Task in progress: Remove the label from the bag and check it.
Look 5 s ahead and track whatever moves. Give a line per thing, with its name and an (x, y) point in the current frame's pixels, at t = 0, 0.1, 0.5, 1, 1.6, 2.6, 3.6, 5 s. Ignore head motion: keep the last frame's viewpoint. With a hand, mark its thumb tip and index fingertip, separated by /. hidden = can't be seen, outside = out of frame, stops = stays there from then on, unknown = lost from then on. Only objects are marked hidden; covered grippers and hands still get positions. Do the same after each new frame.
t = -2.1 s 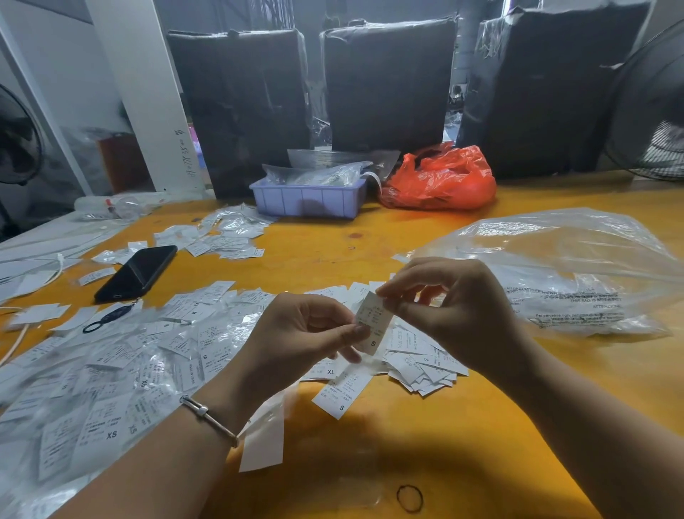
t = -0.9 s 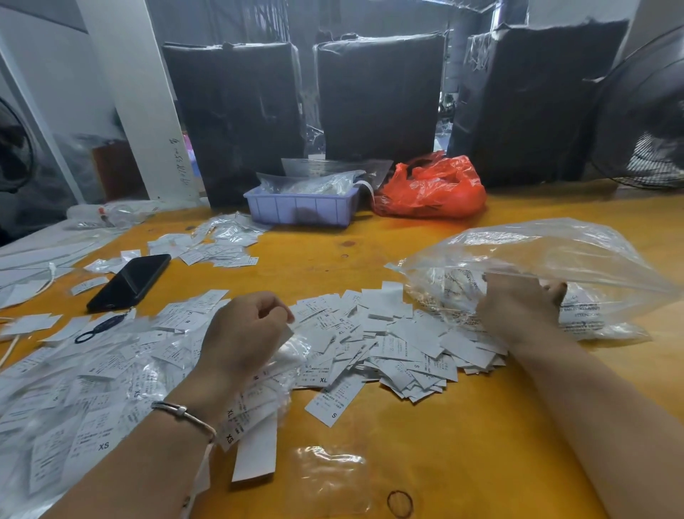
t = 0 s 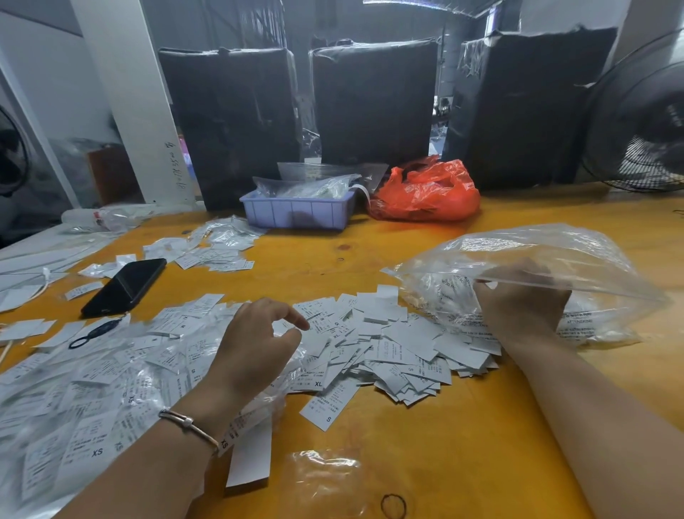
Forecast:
white paper size label: hidden hidden hidden hidden hidden hidden (409, 289) (373, 304)
left hand: (295, 328)/(311, 325) (296, 327)/(310, 324) (345, 338)/(345, 302) (344, 339)/(336, 340) (354, 356)/(352, 347) (341, 346)/(336, 341) stops
right hand: (495, 279)/(490, 289) (485, 271)/(488, 275) (363, 337)/(354, 338) (356, 328)/(358, 334) (355, 345)/(368, 344) (412, 343)/(415, 321) (412, 292)/(408, 289) (373, 305)/(375, 317)

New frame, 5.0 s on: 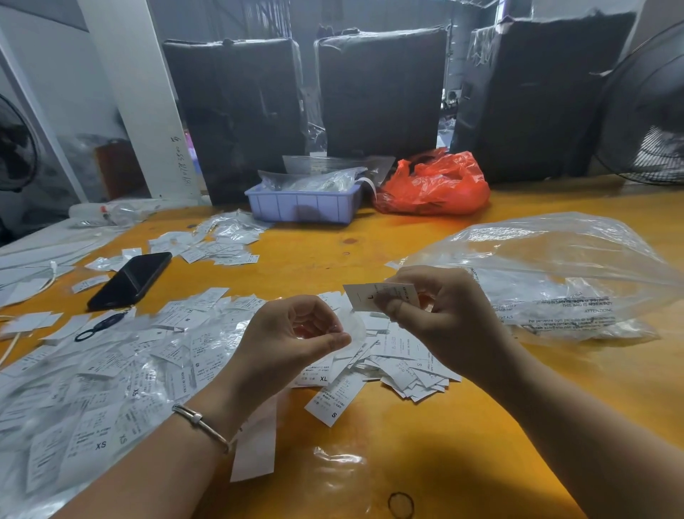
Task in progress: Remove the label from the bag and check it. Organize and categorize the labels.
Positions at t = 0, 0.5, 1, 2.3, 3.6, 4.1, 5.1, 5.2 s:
small clear plastic pouch: (348, 327) (349, 327) (350, 328) (345, 345) (340, 348) (337, 346) (292, 342) hidden
white paper size label: (381, 297) (381, 298) (383, 298) (379, 326) (345, 342) (339, 342) hidden hidden
left hand: (349, 339)/(341, 333) (349, 340)/(341, 333) (349, 339)/(341, 334) (351, 337)/(351, 334) (356, 336)/(353, 332) (351, 330)/(350, 328) (270, 310)/(291, 314) (267, 309)/(290, 315)
right hand: (380, 298)/(382, 311) (383, 299)/(384, 311) (383, 297)/(384, 309) (385, 315)/(377, 326) (365, 328)/(363, 323) (358, 332)/(366, 333) (464, 287)/(455, 289) (493, 290)/(480, 285)

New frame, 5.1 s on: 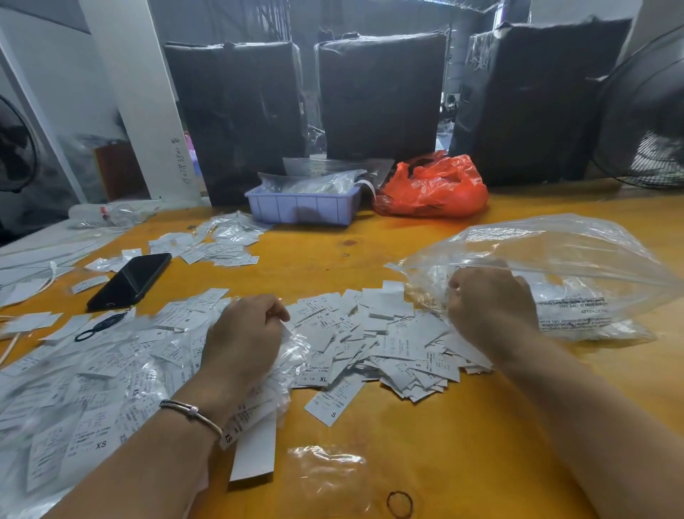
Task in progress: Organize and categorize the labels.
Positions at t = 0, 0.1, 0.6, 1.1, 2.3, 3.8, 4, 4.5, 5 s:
left hand: (270, 311)/(291, 314) (267, 310)/(290, 315) (297, 311)/(309, 310) (314, 312)/(326, 310) (346, 324)/(348, 302) (345, 340)/(345, 340) (338, 336)/(338, 335) (339, 342)/(335, 337) (343, 335)/(340, 337)
right hand: (463, 288)/(453, 291) (490, 292)/(478, 287) (500, 293)/(500, 292) (487, 290)/(481, 287) (369, 348)/(359, 299) (397, 306)/(386, 295) (386, 364)/(387, 337) (387, 359)/(388, 333) (406, 315)/(404, 324)

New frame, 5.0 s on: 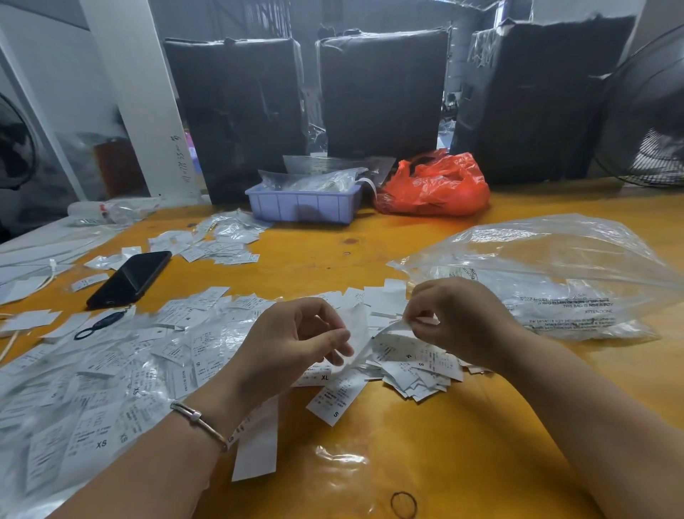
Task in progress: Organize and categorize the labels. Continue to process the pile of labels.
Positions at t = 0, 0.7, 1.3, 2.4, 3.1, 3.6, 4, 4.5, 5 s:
small clear plastic pouch: (352, 325) (351, 328) (352, 330) (350, 334) (351, 340) (348, 347) (354, 350) (355, 352) (348, 360)
white size M label: hidden hidden (394, 328) (384, 298) (382, 318) (372, 320) (365, 324) (363, 336) (349, 356)
left hand: (346, 334)/(342, 335) (347, 335)/(343, 338) (346, 338)/(344, 339) (356, 348)/(349, 342) (356, 348)/(350, 348) (353, 344)/(351, 344) (355, 349)/(355, 332) (358, 351)/(359, 316) (361, 350)/(361, 315)
right hand: (409, 314)/(406, 322) (390, 346)/(397, 323) (382, 336)/(389, 314) (373, 310)/(381, 307) (390, 320)/(379, 320) (377, 331)/(371, 320) (380, 306)/(374, 294) (383, 315)/(376, 310) (370, 328)/(360, 323)

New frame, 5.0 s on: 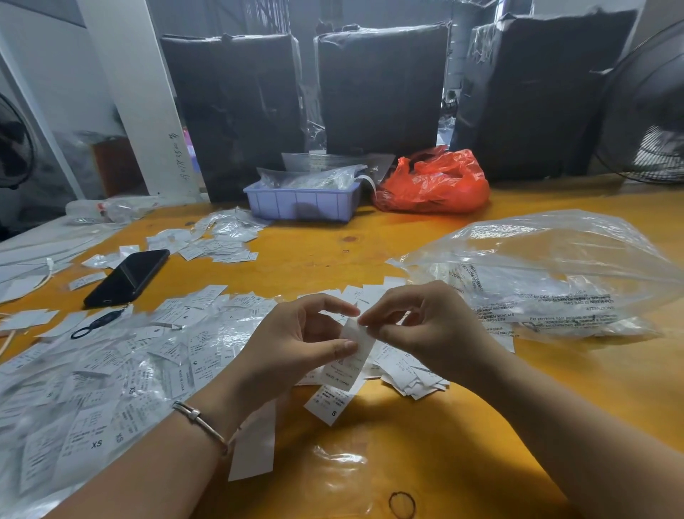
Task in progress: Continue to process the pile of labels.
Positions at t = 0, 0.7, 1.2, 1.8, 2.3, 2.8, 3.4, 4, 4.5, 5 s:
small clear plastic pouch: (346, 358) (344, 354) (358, 362) (294, 339) hidden hidden hidden hidden hidden hidden
white size M label: (347, 354) (345, 351) (358, 362) (294, 339) hidden hidden hidden hidden hidden hidden
small clear plastic pouch: hidden hidden hidden hidden hidden (445, 272) (361, 329) (331, 322) (342, 319) (337, 315)
white size L label: hidden hidden hidden hidden hidden hidden hidden hidden (405, 340) (411, 322)
left hand: (359, 349)/(359, 314) (357, 338)/(358, 308) (356, 345)/(355, 328) (285, 306)/(307, 309) (293, 311)/(309, 313) (326, 319)/(334, 313) (361, 338)/(363, 325) (323, 317)/(326, 318) (333, 320)/(338, 317) (328, 319)/(333, 318)
right hand: (369, 327)/(358, 321) (359, 334)/(361, 320) (366, 332)/(369, 333) (480, 282)/(468, 276) (514, 294)/(506, 291) (447, 274)/(447, 287) (358, 330)/(360, 312) (413, 314)/(403, 305) (402, 351)/(415, 330) (415, 315)/(409, 314)

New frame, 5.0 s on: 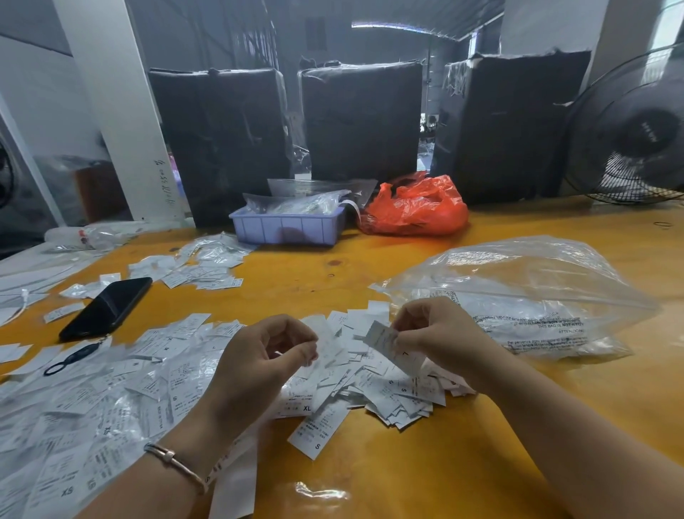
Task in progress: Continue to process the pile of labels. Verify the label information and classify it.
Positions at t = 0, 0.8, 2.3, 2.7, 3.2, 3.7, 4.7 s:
small clear plastic pouch: (320, 344) (333, 354) (339, 369) (340, 362) (339, 362) (338, 373) (339, 373)
white size L label: (393, 348) (369, 313) (362, 325) (373, 306) (368, 307) (359, 336) (366, 332)
left hand: (311, 348)/(316, 347) (333, 363)/(328, 357) (335, 367)/(335, 362) (334, 367)/(336, 364) (333, 366)/(335, 363) (338, 370)/(340, 364) (338, 362)/(342, 361)
right hand: (397, 341)/(391, 340) (374, 321)/(377, 272) (366, 326)/(364, 332) (378, 311)/(373, 310) (373, 312)/(366, 307) (367, 330)/(362, 333) (374, 330)/(366, 332)

